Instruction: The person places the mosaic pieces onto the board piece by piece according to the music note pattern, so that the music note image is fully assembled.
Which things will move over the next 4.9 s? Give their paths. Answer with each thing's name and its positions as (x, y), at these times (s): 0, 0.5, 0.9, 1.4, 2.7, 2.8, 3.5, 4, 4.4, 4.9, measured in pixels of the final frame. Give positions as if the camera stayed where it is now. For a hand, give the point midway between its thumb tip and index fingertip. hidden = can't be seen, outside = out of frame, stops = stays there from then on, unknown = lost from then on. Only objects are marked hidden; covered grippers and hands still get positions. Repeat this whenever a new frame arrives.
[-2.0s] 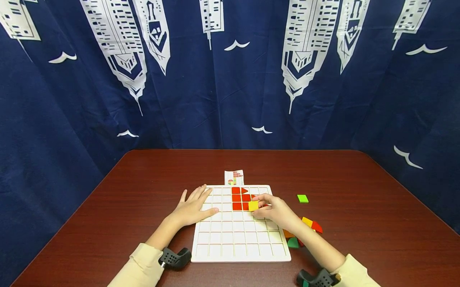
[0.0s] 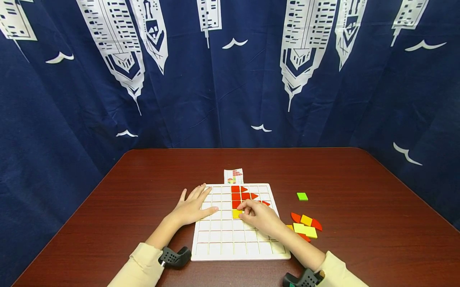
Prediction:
right hand: (244, 214) (247, 211) (265, 201) (291, 193) (305, 197) stops

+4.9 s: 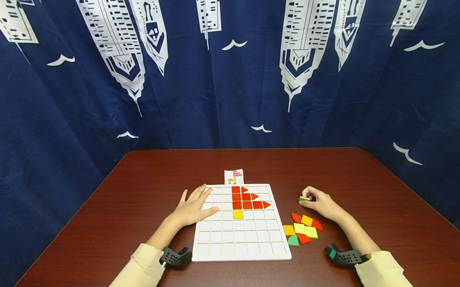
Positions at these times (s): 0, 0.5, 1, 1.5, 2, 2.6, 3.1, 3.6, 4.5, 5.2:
lime green square tile: (305, 199) (305, 199) (304, 196) (300, 192) (278, 193) (258, 205) (244, 219) (240, 223) stops
right hand: (306, 200) (306, 200) (306, 198) (302, 193) (281, 193) (260, 204) (248, 218) (246, 222) (244, 227) (262, 214)

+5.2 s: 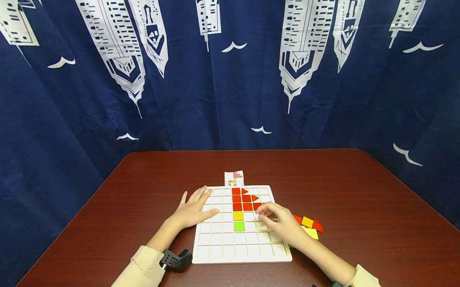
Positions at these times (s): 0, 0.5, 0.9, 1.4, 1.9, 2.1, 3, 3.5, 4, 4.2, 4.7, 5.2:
orange square tile: (290, 231) (290, 231) (290, 231) (288, 230) (289, 229) (291, 228) (280, 218) (253, 227) (241, 236) stops
right hand: (262, 216) (298, 210) (295, 224) (291, 229) (292, 230) (293, 229) (280, 217) (255, 227) (241, 233) (241, 234) (241, 235) (243, 237)

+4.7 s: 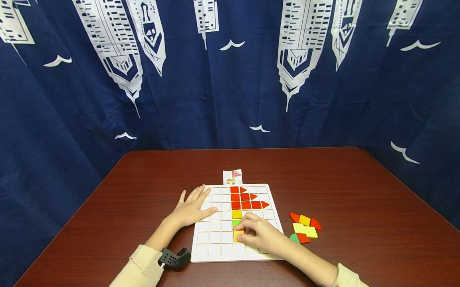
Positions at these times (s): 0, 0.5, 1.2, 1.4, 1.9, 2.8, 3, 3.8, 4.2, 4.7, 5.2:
red quarter-circle tile: (315, 224) (315, 224) (315, 224) (315, 224) (315, 224) (314, 222) (316, 222) (314, 219) (303, 210) (273, 223) (245, 246)
right hand: (240, 234) (241, 236) (248, 228) (264, 221) (303, 207) (317, 222) (318, 223) (317, 220) (305, 214) (276, 227) (251, 247)

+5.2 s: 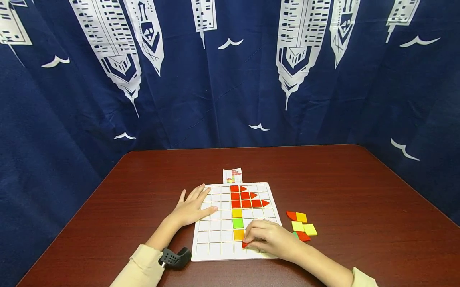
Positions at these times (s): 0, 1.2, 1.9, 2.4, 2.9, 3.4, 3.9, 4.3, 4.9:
right hand: (251, 246) (247, 250) (266, 236) (296, 224) (303, 224) stops

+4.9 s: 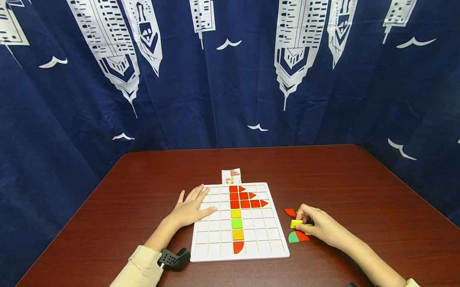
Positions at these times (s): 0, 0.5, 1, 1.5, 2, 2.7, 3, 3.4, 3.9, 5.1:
pale yellow square tile: (296, 223) (291, 218) (264, 221) (232, 237) (226, 245) stops
right hand: (301, 225) (292, 218) (266, 221) (234, 236) (228, 244) (229, 246) (229, 247) (232, 246) (254, 236) (314, 228)

